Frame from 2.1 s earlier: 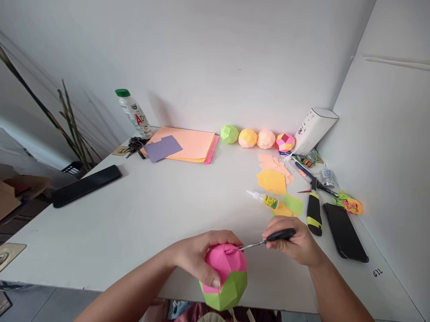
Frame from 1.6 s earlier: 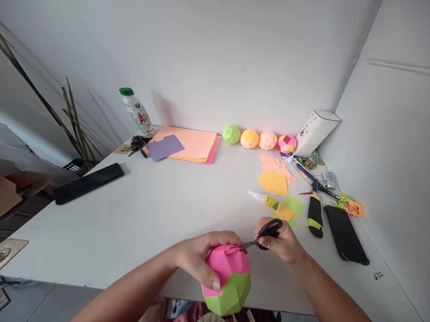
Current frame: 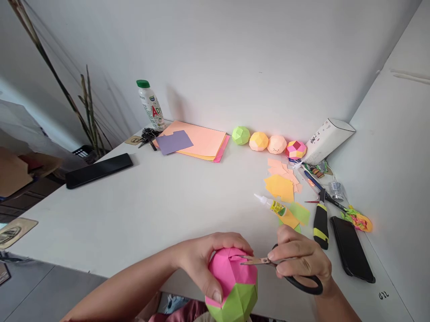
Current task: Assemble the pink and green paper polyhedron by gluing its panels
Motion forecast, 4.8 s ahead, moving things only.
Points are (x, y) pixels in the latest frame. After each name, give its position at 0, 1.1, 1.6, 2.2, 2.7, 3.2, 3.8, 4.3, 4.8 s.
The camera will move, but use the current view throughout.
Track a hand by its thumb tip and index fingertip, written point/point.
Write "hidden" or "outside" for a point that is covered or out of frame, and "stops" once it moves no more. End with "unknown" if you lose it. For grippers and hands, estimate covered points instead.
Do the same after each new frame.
left hand: outside/(254, 259) outside/(253, 264) outside/(253, 261) outside/(253, 261) outside/(251, 262) outside/(252, 261) outside/(252, 270) outside/(252, 264) outside/(252, 264)
right hand: (277, 268)/(275, 276) (279, 281)/(269, 286) (280, 277)/(271, 285) (267, 264)/(265, 262) (269, 267)/(266, 264) (273, 261)/(269, 260) (278, 270)/(262, 266) (273, 269)/(262, 271) (273, 265)/(261, 269)

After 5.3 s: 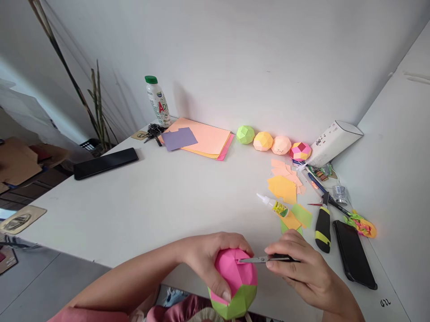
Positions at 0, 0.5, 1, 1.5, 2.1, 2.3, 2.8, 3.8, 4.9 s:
pink and green paper polyhedron: (234, 283) (234, 283) (233, 279) (233, 279) (229, 288) (229, 289) (228, 291) stops
small black-handled scissors: (270, 259) (271, 260) (272, 259) (273, 263) (279, 266) (282, 265) (282, 267) (279, 266) (273, 262)
left hand: outside/(253, 265) outside/(254, 265) (226, 312)/(252, 259) (224, 316)/(253, 261) outside/(251, 271) outside/(250, 270) outside/(251, 273) outside/(251, 276) outside/(251, 277)
right hand: (282, 267)/(265, 270) (281, 266)/(267, 271) (287, 263)/(269, 266) (285, 270)/(269, 271) (290, 264)/(283, 264) (294, 265)/(289, 262) (293, 269)/(289, 268) (292, 269)/(285, 275) (295, 295)/(270, 263)

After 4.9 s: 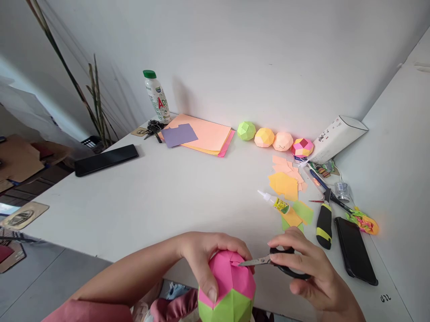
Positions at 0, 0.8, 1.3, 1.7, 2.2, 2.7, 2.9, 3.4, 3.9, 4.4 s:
pink and green paper polyhedron: (226, 288) (229, 286) (234, 275) (234, 274) (234, 272) (241, 251) (242, 247) (243, 241) stops
small black-handled scissors: (273, 259) (276, 264) (279, 259) (276, 259) (286, 262) (265, 220) stops
left hand: (201, 319)/(251, 273) (213, 316)/(251, 267) (223, 309)/(253, 255) (227, 304)/(252, 252) (226, 299)/(252, 251) (245, 285)/(255, 231) (247, 278)/(256, 226) (250, 272)/(256, 223) (250, 269)/(255, 225) (248, 270)/(259, 227)
right hand: (296, 292)/(270, 260) (290, 274)/(277, 270) (290, 271)/(279, 265) (277, 273)/(269, 265) (294, 275)/(283, 267) (268, 226)/(263, 219) (252, 235)/(249, 217) (247, 237)/(246, 214) stops

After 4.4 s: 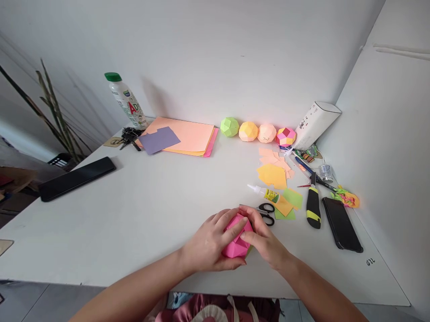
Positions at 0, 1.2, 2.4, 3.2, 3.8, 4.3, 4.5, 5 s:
pink and green paper polyhedron: (236, 237) (239, 231) (238, 231) (240, 250) (240, 240) (237, 236) (241, 240) (230, 225)
left hand: (245, 262)/(250, 220) (242, 249)/(243, 206) (240, 237)/(244, 209) (238, 247)/(238, 208) (239, 268)/(246, 231) (237, 242)/(238, 222) (239, 261)/(241, 214) (227, 227)/(227, 201)
right hand: (240, 233)/(238, 209) (239, 238)/(237, 214) (243, 235)/(238, 217) (248, 260)/(241, 228) (246, 266)/(240, 216) (244, 237)/(237, 212) (246, 240)/(240, 212) (267, 219)/(258, 214)

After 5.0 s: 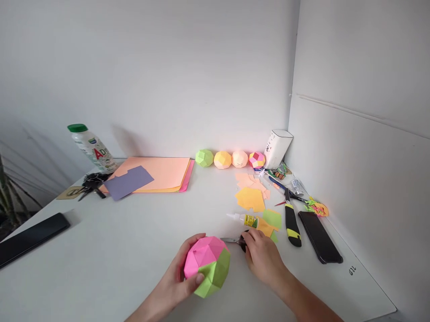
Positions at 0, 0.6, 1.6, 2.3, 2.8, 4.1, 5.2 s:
pink and green paper polyhedron: (207, 267) (216, 293) (213, 295) (210, 307) (209, 316) (210, 308) (211, 269)
small black-handled scissors: (240, 241) (237, 245) (254, 250) (254, 263) (253, 272) (253, 282) (254, 236)
left hand: (203, 271)/(204, 237) (203, 313)/(221, 250) (206, 306)/(221, 259) (200, 314)/(222, 269) outside/(223, 279) (208, 320)/(229, 280) (212, 277)/(214, 239)
right hand: (250, 247)/(241, 243) (241, 249)/(240, 248) (266, 245)/(265, 245) (266, 259)/(265, 258) (264, 273)/(263, 268) (260, 288)/(264, 280) (263, 239)/(264, 238)

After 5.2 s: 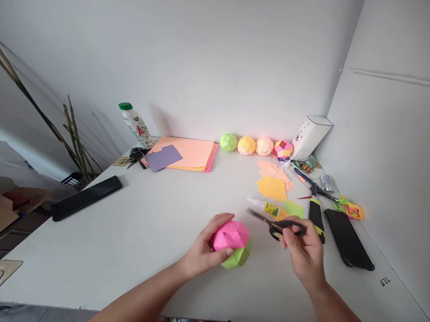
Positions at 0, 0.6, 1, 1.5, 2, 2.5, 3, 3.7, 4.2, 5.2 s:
pink and green paper polyhedron: (232, 244) (234, 237) (235, 240) (238, 244) (240, 249) (239, 257) (233, 251) (230, 274) (232, 269) (234, 265)
small black-handled scissors: (274, 224) (250, 219) (247, 221) (250, 219) stops
glue bottle with yellow label: (266, 207) (266, 207) (266, 207) (266, 207) (266, 207) (266, 207) (264, 206) (278, 210) (266, 233) (264, 235)
left hand: (233, 251)/(236, 219) (233, 244)/(235, 219) (235, 250)/(233, 220) (237, 264)/(240, 226) (238, 265)/(243, 227) (225, 247)/(239, 228) (228, 242)/(236, 230) (223, 256)/(245, 243) (227, 248)/(245, 241) (227, 252)/(245, 240)
right hand: (286, 228)/(287, 228) (258, 226)/(252, 218) (243, 249)/(248, 215) (238, 260)/(239, 221) (244, 254)/(241, 225) (249, 280)/(244, 226) (264, 217)/(266, 203) (302, 203)/(282, 198) (280, 250)/(270, 223) (280, 255)/(268, 225)

